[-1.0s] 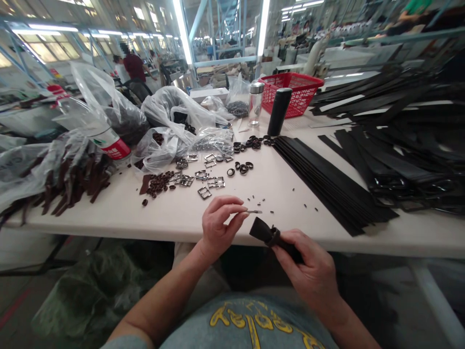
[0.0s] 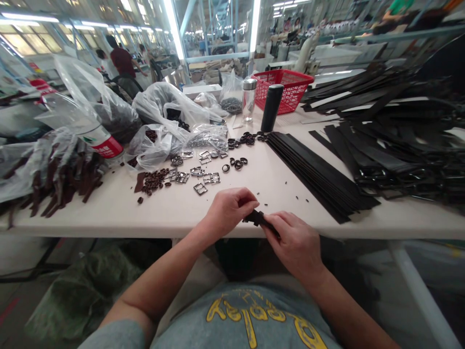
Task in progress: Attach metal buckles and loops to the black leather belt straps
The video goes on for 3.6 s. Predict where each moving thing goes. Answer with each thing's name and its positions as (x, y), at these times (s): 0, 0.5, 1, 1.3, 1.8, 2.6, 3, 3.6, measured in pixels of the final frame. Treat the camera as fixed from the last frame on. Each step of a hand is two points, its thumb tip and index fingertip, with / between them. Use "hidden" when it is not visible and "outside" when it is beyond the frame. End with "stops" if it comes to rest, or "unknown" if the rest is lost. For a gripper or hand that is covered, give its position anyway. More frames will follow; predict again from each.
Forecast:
black leather belt strap: (264, 222) (274, 221) (268, 228) (266, 227) (260, 230) (254, 217) (256, 218) (258, 225)
metal belt buckle: (251, 216) (259, 214) (259, 222) (258, 223) (260, 220) (263, 221) (264, 223) (262, 231)
left hand: (255, 202)/(255, 205) (255, 210)/(247, 193) (256, 217)/(250, 217) (257, 222)/(253, 224) (256, 218)/(250, 224) (260, 222)/(258, 219) (261, 222)/(258, 214) (255, 222)/(254, 223)
right hand: (266, 221)/(265, 222) (271, 223)/(272, 223) (261, 231)/(263, 221) (259, 228)/(257, 228) (259, 229)/(251, 231) (259, 225)/(255, 234) (262, 230)/(258, 236) (262, 232)/(256, 236)

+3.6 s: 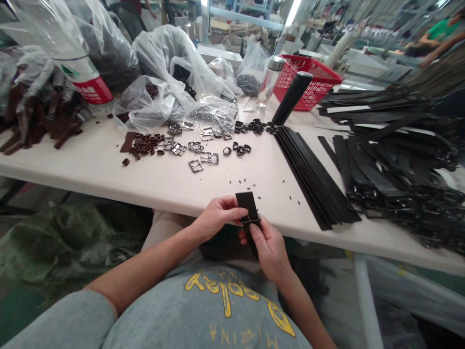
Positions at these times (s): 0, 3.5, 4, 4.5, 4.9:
black leather belt strap: (249, 215) hidden hidden (270, 188) (275, 174)
metal belt buckle: (252, 222) hidden hidden hidden (268, 206)

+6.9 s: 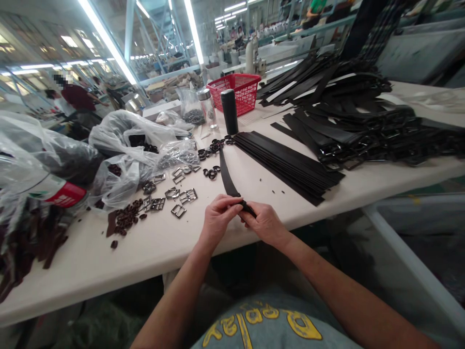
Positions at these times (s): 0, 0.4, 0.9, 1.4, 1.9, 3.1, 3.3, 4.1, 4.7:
black leather belt strap: (229, 182) (233, 181) (236, 178) (236, 178) (238, 178) (231, 184) (232, 185) (224, 192) (214, 186)
left hand: (241, 206)/(240, 200) (244, 213)/(247, 209) (241, 214)/(245, 205) (240, 214)/(245, 207) (241, 212)/(244, 207) (239, 207)/(236, 202) (240, 207)/(240, 207) (223, 194)/(230, 195) (240, 195)/(246, 194)
right hand: (237, 211)/(241, 216) (241, 218)/(243, 217) (249, 213)/(245, 216) (249, 213)/(244, 215) (248, 206)/(238, 204) (241, 206)/(242, 207) (241, 206)/(242, 205) (244, 208)/(243, 209) (239, 205)/(239, 204)

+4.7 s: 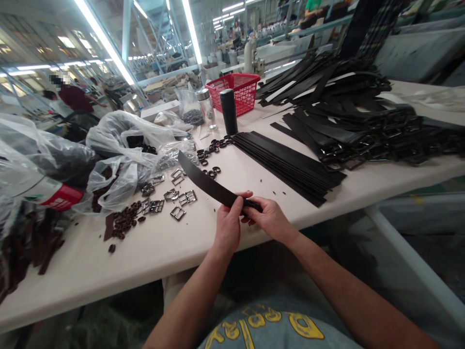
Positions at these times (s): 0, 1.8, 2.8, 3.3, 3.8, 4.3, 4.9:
black leather belt strap: (214, 188) (228, 184) (306, 133) (309, 127) stops
metal belt buckle: (251, 208) hidden hidden (336, 147) stops
black leather belt strap: hidden hidden hidden (285, 150) (288, 142) (267, 186) (252, 228)
left hand: (241, 197)/(247, 196) (249, 207)/(256, 196) (256, 211)/(259, 201) (260, 216)/(266, 211) (260, 217)/(267, 213) (234, 195)/(239, 185) (205, 241)/(204, 238)
right hand: (240, 207)/(240, 206) (253, 207)/(242, 205) (314, 143)/(313, 140) (289, 154)/(294, 151) (295, 144)/(295, 146) (278, 182)/(280, 183) (296, 220)/(293, 216)

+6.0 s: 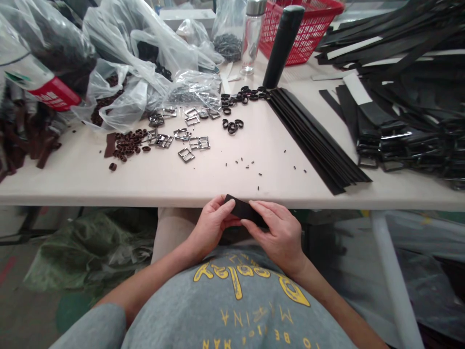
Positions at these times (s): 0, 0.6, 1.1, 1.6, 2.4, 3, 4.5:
black leather belt strap: (247, 210) (242, 216) (267, 197) (281, 183) (282, 184) (281, 186) (271, 197)
black belt loop: (232, 128) (232, 128) (232, 128) (232, 128) (233, 134) (257, 172) (263, 192)
left hand: (237, 202)/(236, 203) (239, 217)/(245, 213) (239, 224)/(241, 226) (219, 142)/(220, 145) (236, 127)/(231, 140) (258, 179)/(255, 165) (260, 191)/(257, 194)
right hand: (246, 218)/(248, 204) (246, 217)/(245, 222) (267, 201)/(265, 202) (279, 184)/(279, 188) (279, 184)/(276, 190) (274, 187)/(270, 194) (263, 199)/(264, 187)

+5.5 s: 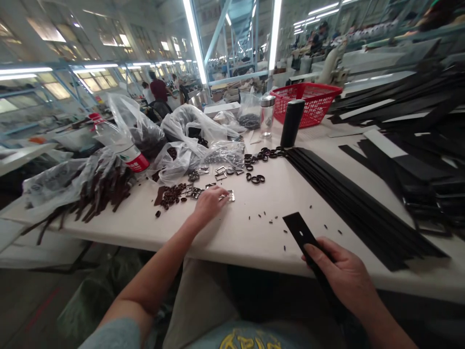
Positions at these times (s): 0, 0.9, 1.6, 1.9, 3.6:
black leather belt strap: (312, 254) (292, 246) (286, 241) (284, 243) hidden
metal belt buckle: (229, 196) (265, 209) (292, 240) (289, 241) hidden
left hand: (229, 198)/(231, 198) (262, 199)/(258, 203) (290, 246)/(284, 239) (284, 242)/(272, 216) unknown
right hand: (304, 245)/(304, 255) (294, 247)/(295, 262) (293, 246)/(289, 257) (292, 247)/(286, 255) unknown

